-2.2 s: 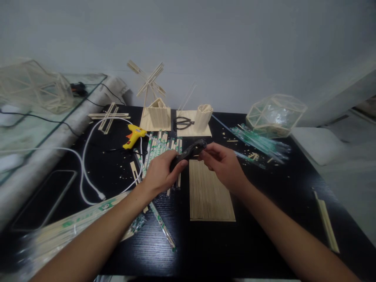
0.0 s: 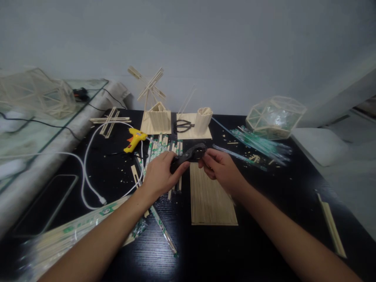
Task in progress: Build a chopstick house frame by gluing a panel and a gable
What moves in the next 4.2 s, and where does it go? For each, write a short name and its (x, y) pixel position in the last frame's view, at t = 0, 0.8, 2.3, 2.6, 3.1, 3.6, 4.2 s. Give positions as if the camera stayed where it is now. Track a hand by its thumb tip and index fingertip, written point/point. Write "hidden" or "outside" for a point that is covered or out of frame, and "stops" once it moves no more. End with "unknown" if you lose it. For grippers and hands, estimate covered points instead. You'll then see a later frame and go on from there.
black cutting pliers: (189, 155) (189, 155) (180, 142) (182, 146) (181, 146) (171, 143) (179, 149)
bare wooden chopstick: (219, 179) (219, 179) (237, 160) (237, 164) (234, 164) (200, 165) (205, 185)
bare wooden chopstick: hidden hidden (215, 158) (215, 158) (212, 154) (188, 161) (201, 185)
left hand: (188, 162)/(177, 163) (187, 161)/(174, 171) (176, 149)/(172, 168) (180, 152)/(174, 169) (179, 152)/(176, 166) (180, 155)/(178, 157) (187, 162)/(184, 164)
right hand: (200, 152)/(201, 165) (198, 153)/(198, 163) (217, 147)/(215, 144) (215, 154)/(214, 155) (218, 154)/(216, 157) (196, 162)/(195, 171) (187, 169)/(190, 174)

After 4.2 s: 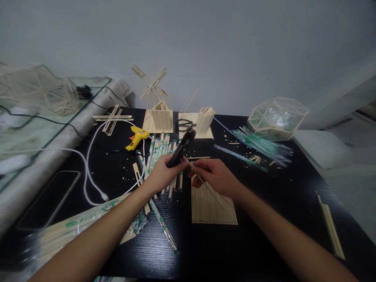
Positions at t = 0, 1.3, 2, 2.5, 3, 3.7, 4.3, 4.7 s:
black cutting pliers: (181, 148) (176, 145) (177, 142) (171, 149) (172, 142) (174, 158) stops
bare wooden chopstick: (206, 184) (211, 196) (195, 160) (192, 167) (191, 165) hidden hidden hidden
bare wooden chopstick: (204, 183) (206, 197) (198, 166) (206, 173) (208, 173) hidden hidden hidden
left hand: (188, 161)/(185, 163) (188, 160)/(179, 166) (190, 160)/(182, 159) (193, 163)/(184, 161) (191, 162)/(181, 157) (157, 164)/(161, 150) (150, 163)/(156, 157) (147, 161)/(154, 156)
right hand: (189, 167)/(192, 172) (194, 176)/(181, 175) (185, 173)/(187, 177) (184, 175)/(191, 182) (186, 168)/(184, 174) (186, 168)/(182, 171) (187, 167)/(183, 173) (186, 167)/(185, 173)

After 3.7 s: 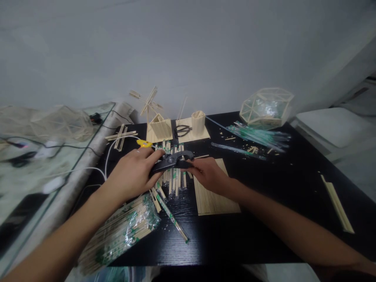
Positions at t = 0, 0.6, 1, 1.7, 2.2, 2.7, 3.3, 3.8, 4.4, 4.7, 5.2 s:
black cutting pliers: (173, 161) (173, 161) (174, 159) (177, 154) (185, 162) (185, 161) (185, 162) (185, 165) stops
bare wooden chopstick: hidden hidden hidden (206, 165) (197, 165) (197, 163) (195, 164) (202, 177) (204, 178) (207, 186) (211, 190)
left hand: (159, 168)/(162, 156) (154, 168)/(159, 162) (151, 167)/(157, 161) (179, 158)/(171, 168) (184, 167)/(173, 174) (184, 166)/(173, 175) (182, 168)/(177, 168) (181, 172)/(178, 170) (182, 168)/(175, 175) (185, 169)/(176, 178) (186, 170)/(175, 179)
right hand: (184, 167)/(182, 171) (184, 166)/(183, 172) (182, 166)/(184, 172) (223, 155)/(221, 154) (189, 160)/(192, 169) (189, 160)/(193, 165) (189, 161)/(194, 169) (189, 164)/(192, 172) (188, 162)/(193, 169) (190, 172)/(188, 157) (192, 174)/(188, 157)

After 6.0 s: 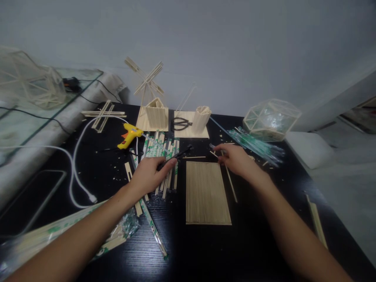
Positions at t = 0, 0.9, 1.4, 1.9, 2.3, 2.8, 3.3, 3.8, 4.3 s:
black cutting pliers: (179, 155) (182, 166) (161, 143) (161, 143) (163, 145) (162, 144) (164, 145) (168, 147) (187, 139)
flat chopstick panel: (207, 193) (207, 193) (205, 195) (205, 196) (203, 219) (238, 197) (207, 204) stops
bare wooden chopstick: (229, 176) hidden hidden hidden hidden hidden hidden hidden (195, 163)
left hand: (175, 160)/(161, 174) (184, 178)/(176, 182) (171, 155)/(162, 163) (170, 156)/(160, 163) (170, 157)/(161, 163) (171, 156)/(161, 163) (171, 157)/(162, 164) (174, 158)/(169, 162) (197, 153)/(189, 157)
right hand: (221, 158)/(212, 152) (194, 158)/(207, 156) (204, 229)/(197, 192) (203, 226)/(196, 206) (209, 277)/(191, 236) (254, 192)/(249, 191) (202, 179)/(201, 172) (193, 197)/(189, 179) (197, 195)/(190, 188)

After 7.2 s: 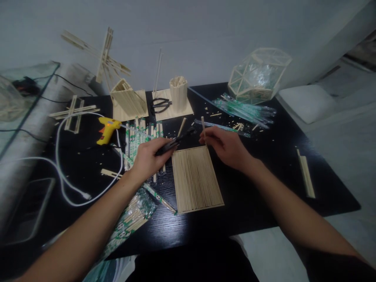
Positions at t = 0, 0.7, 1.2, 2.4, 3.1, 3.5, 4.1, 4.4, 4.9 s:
black cutting pliers: (176, 142) (180, 143) (180, 144) (160, 136) (183, 152) (184, 150) (170, 141) (175, 137) (186, 155)
bare wooden chopstick: (204, 132) (198, 135) (199, 136) (203, 164) (203, 175) stops
bare wooden chopstick: (180, 131) (184, 134) (185, 135) (182, 164) (190, 178) stops
pair of packaged chopsticks: hidden hidden hidden hidden hidden hidden (161, 147) (169, 158) (185, 155)
clear green-printed chopstick wrapper: hidden hidden hidden hidden hidden hidden (161, 147) (169, 158) (185, 155)
left hand: (174, 148)/(174, 144) (173, 150)/(176, 145) (173, 150)/(177, 145) (165, 141)/(163, 146) (178, 159)/(171, 158) (177, 157)/(172, 156) (162, 151)/(157, 151) (167, 149)/(165, 150) (182, 164)/(177, 166)
right hand: (205, 138)/(202, 140) (201, 140)/(195, 139) (201, 141)/(195, 114) (193, 133)/(193, 131) (190, 135)/(197, 144) (191, 137)/(197, 146) (190, 138)/(196, 147) (192, 136)/(193, 142) (194, 131)/(196, 137)

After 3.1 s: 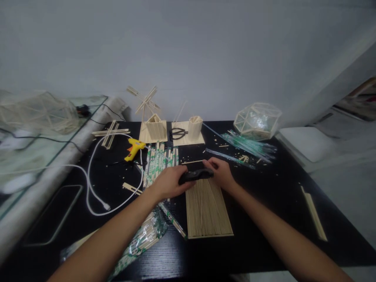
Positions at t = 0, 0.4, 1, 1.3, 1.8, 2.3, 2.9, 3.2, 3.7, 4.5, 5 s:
black cutting pliers: (196, 175) (198, 173) (184, 164) (190, 161) (199, 178) (200, 177) (200, 180) (200, 182) (198, 174) (200, 178) (198, 173)
pair of packaged chopsticks: hidden hidden (176, 169) (183, 180) (198, 178) (206, 165) (209, 162) (211, 165) (256, 166) (250, 164) (257, 179)
clear green-printed chopstick wrapper: hidden hidden (176, 169) (183, 180) (198, 178) (205, 167) (205, 168) (206, 169) (228, 177) (218, 157) (230, 153)
left hand: (192, 181)/(186, 179) (191, 179)/(186, 177) (177, 172)/(172, 171) (182, 170)/(180, 171) (196, 186)/(190, 188) (190, 184)/(190, 185) (189, 184)/(188, 185) (188, 186)/(189, 186) (186, 182)/(187, 181) (187, 184)/(190, 179) (186, 180)/(187, 177)
right hand: (204, 161)/(208, 170) (204, 163)/(209, 171) (203, 163)/(208, 172) (205, 162)/(206, 167) (208, 158)/(209, 163) (208, 158)/(211, 164) (226, 145)/(223, 151) (218, 150)/(215, 155) (285, 124)/(283, 143) (226, 158)/(234, 165) (232, 148)/(231, 154)

